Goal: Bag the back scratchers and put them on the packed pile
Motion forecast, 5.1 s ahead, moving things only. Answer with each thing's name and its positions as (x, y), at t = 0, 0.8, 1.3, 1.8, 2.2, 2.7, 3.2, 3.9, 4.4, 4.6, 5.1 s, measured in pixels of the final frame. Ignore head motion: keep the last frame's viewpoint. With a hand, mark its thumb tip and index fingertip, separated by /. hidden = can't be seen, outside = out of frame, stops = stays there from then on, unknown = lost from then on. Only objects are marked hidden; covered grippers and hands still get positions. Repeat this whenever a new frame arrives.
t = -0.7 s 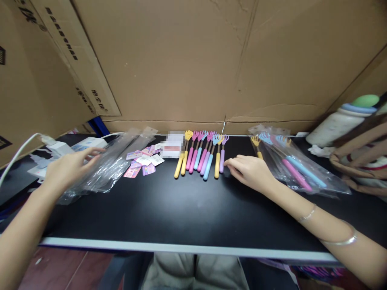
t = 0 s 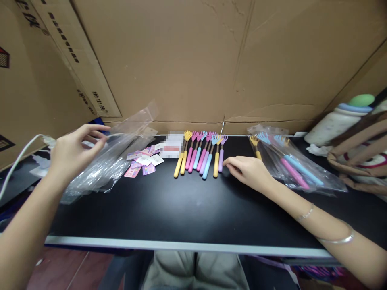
clear plastic bag: (206, 161) (210, 164) (214, 167) (215, 171) (214, 158) (225, 158) (232, 149) (198, 170) (195, 166) (193, 165) (187, 173)
left hand: (108, 138)/(109, 130) (200, 167)/(202, 159) (201, 179)/(201, 176) (203, 186)/(207, 180) (205, 175)/(206, 168) (211, 185)/(218, 168) (212, 200)/(224, 199) (199, 173)/(203, 165) (182, 161)/(184, 158) (180, 159)/(181, 155) (199, 185)/(202, 164)
right hand: (229, 165)/(225, 166) (234, 151)/(231, 156) (241, 144)/(234, 154) (246, 142)/(235, 154) (246, 142)/(232, 152) (220, 169)/(220, 174) (223, 164)/(225, 165) (209, 174)/(208, 172) (224, 168)/(226, 169) (226, 165)/(228, 167) (212, 170)/(213, 162)

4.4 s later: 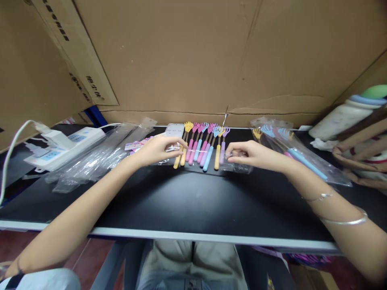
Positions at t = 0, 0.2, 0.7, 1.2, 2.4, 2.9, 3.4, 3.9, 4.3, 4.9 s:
clear plastic bag: (197, 158) (195, 157) (188, 164) (189, 162) (185, 157) stops
purple back scratcher: (223, 147) (223, 147) (223, 147) (223, 147) (223, 147) (227, 148) (242, 146) (239, 133) (242, 124) (239, 133)
left hand: (184, 152)/(185, 150) (181, 150)/(182, 146) (200, 176)/(204, 155) (198, 171)/(202, 153) (198, 164)/(200, 154) (198, 165)/(201, 153) (197, 166)/(201, 154) (197, 168)/(201, 154) (196, 166)/(201, 153) (194, 163)/(198, 149)
right hand: (227, 160)/(228, 162) (230, 157)/(231, 159) (214, 162)/(216, 154) (213, 156)/(213, 150) (225, 141)/(224, 140) (224, 151)/(225, 152) (239, 149)/(240, 144) (239, 136)/(239, 133) (240, 131)/(238, 131) (243, 138)/(241, 135)

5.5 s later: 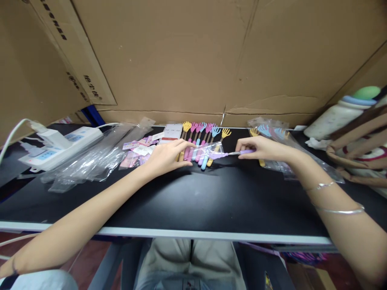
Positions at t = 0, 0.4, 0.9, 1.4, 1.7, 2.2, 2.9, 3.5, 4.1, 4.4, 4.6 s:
clear plastic bag: (180, 155) (180, 156) (181, 158) (180, 158) (181, 159) (180, 158) (181, 158) (181, 164) (182, 163) (182, 158) (183, 159)
purple back scratcher: (234, 153) (231, 153) (222, 155) (212, 157) (210, 158) (214, 158) (209, 158) (203, 162) (203, 161) (207, 156) (203, 158)
left hand: (191, 164)/(193, 148) (191, 165)/(193, 150) (192, 165)/(194, 151) (196, 167)/(197, 152) (195, 166)/(196, 153) (191, 164)/(194, 152) (192, 164)/(196, 153) (195, 171)/(202, 159) (196, 171)/(202, 156) (190, 163)/(194, 149) (184, 160)/(192, 153)
right hand: (237, 158)/(241, 156) (235, 157)/(236, 155) (228, 159)/(228, 157) (221, 160)/(226, 159) (219, 161)/(220, 158) (227, 163)/(228, 161) (217, 163)/(222, 160) (213, 169)/(212, 162) (212, 167)/(210, 161) (217, 162)/(216, 156) (214, 164)/(214, 157)

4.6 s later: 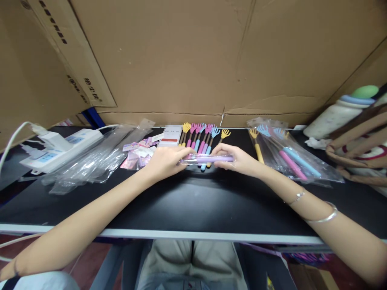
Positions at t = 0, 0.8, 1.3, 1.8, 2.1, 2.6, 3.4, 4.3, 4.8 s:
clear plastic bag: (183, 160) (185, 160) (188, 165) (189, 167) (189, 165) (193, 149) (205, 159) stops
purple back scratcher: (203, 159) (206, 164) (191, 166) (186, 166) (185, 164) (192, 149) (206, 154) stops
left hand: (184, 160)/(191, 154) (186, 163)/(191, 157) (189, 168)/(194, 161) (189, 168)/(195, 162) (196, 172)/(197, 159) (200, 155)/(197, 148) (208, 156)/(206, 152) (201, 175)/(196, 167) (202, 177)/(196, 169)
right hand: (214, 165)/(213, 158) (241, 170)/(219, 163) (222, 170)/(216, 165) (213, 172)/(211, 168) (211, 168)/(207, 163) (214, 162)/(211, 156) (206, 170)/(207, 170) (211, 178)/(207, 169) (207, 179)/(206, 175)

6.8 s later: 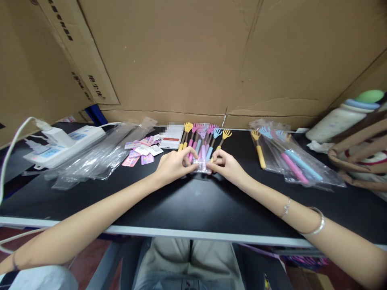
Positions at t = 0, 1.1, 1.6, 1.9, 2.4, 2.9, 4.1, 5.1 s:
left hand: (198, 166)/(195, 160) (193, 162)/(201, 160) (196, 168)/(199, 161) (199, 164)/(197, 161) (199, 161)/(198, 156) (201, 163)/(200, 155) (201, 162)/(195, 162) (197, 157)/(197, 156)
right hand: (205, 164)/(215, 161) (213, 164)/(208, 163) (212, 168)/(210, 166) (207, 175)/(209, 168) (207, 165)/(212, 164) (209, 162)/(215, 166) (208, 163)/(209, 166) (209, 164)/(208, 160)

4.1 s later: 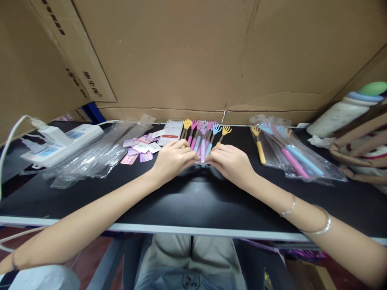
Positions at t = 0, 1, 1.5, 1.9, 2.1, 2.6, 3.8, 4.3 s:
left hand: (200, 159)/(195, 158) (196, 153)/(197, 152) (201, 159)/(200, 153) (200, 164)/(208, 160) (198, 160)/(205, 162) (201, 162)/(208, 166) (205, 170)/(204, 170) (205, 173)/(203, 171)
right hand: (207, 160)/(209, 163) (209, 160)/(208, 157) (210, 152)/(209, 153) (208, 157)/(212, 152) (207, 161)/(211, 152) (206, 163)/(210, 153) stops

